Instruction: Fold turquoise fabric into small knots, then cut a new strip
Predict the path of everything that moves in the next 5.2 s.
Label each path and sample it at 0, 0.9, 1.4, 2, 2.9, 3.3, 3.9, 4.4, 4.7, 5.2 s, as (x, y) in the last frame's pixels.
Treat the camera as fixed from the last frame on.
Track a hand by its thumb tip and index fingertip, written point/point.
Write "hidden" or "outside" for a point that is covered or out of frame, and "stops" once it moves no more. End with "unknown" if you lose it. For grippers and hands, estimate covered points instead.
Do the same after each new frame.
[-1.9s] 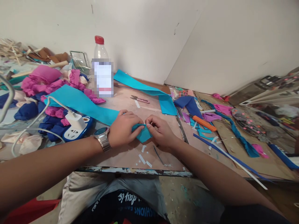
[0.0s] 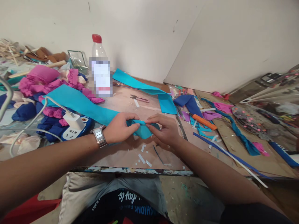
left hand: (140, 124)/(142, 127) (146, 124)/(143, 125) (145, 124)/(144, 126) (141, 123)/(143, 127) (145, 122)/(142, 126) (146, 122)/(144, 125) (146, 123)/(144, 125) (145, 124)/(143, 126) stops

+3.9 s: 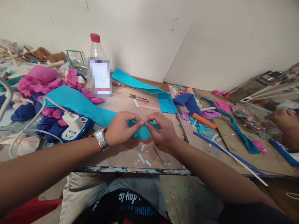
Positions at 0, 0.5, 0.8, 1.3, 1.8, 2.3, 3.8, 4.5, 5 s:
left hand: (146, 122)/(144, 125) (145, 123)/(142, 125) (144, 123)/(142, 125) (144, 124)/(144, 125) (143, 124)/(143, 125) (143, 125)/(142, 127) (137, 127)/(144, 126) (144, 125)/(144, 127) (142, 122)/(142, 125)

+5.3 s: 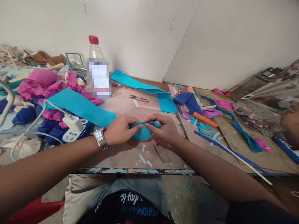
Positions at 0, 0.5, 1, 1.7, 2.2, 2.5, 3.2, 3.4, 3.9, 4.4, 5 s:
left hand: (143, 125)/(137, 133) (142, 127)/(143, 130) (143, 125)/(142, 129) (143, 125)/(143, 127) (141, 126)/(141, 127) stops

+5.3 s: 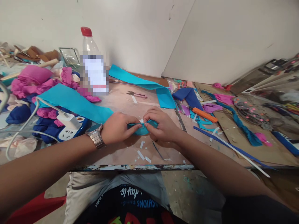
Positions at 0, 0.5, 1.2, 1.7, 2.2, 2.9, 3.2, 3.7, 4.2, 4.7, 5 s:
left hand: (141, 125)/(140, 127) (139, 123)/(137, 126) (139, 125)/(135, 130) (137, 124)/(139, 127) (132, 126)/(137, 129) (138, 124)/(137, 127) (136, 116)/(134, 120) (137, 123)/(130, 127) (138, 126)/(136, 130) (136, 127)/(133, 130) (139, 130)/(134, 131)
right hand: (145, 124)/(145, 125) (148, 121)/(147, 122) (144, 124)/(142, 124) (144, 124)/(140, 123) (143, 125)/(140, 126) (140, 124)/(139, 124) (142, 121)/(142, 121) (142, 123)/(140, 122) (142, 123)/(139, 122) stops

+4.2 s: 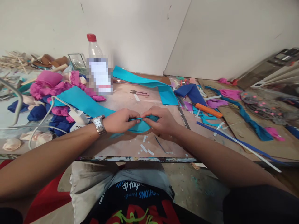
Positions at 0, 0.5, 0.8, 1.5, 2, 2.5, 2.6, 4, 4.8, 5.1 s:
left hand: (141, 121)/(139, 125) (139, 122)/(136, 125) (142, 125)/(137, 126) (135, 122)/(139, 124) (140, 119)/(137, 122) (142, 119)/(138, 123) (142, 119)/(138, 123) (141, 116)/(140, 120) stops

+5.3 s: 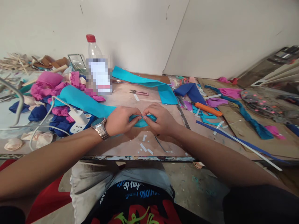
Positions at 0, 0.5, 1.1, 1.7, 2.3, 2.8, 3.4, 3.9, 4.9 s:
long turquoise fabric strip: (99, 110) (99, 110) (99, 109) (99, 109) (98, 106) (98, 104) (98, 105) (99, 107) (99, 110)
left hand: (141, 118)/(141, 118) (141, 119)/(141, 119) (140, 116)/(139, 118) (139, 116)/(138, 118) (129, 106)/(131, 105) (127, 104)/(130, 104) (126, 104)/(128, 104) (141, 117)/(138, 118) (141, 119)/(139, 123)
right hand: (144, 117)/(143, 118) (144, 118)/(143, 120) (144, 115)/(145, 117) (146, 113)/(147, 115) (151, 106)/(151, 108) (151, 105)/(151, 108) (151, 105)/(152, 107) (144, 115)/(145, 116) (142, 119)/(143, 118)

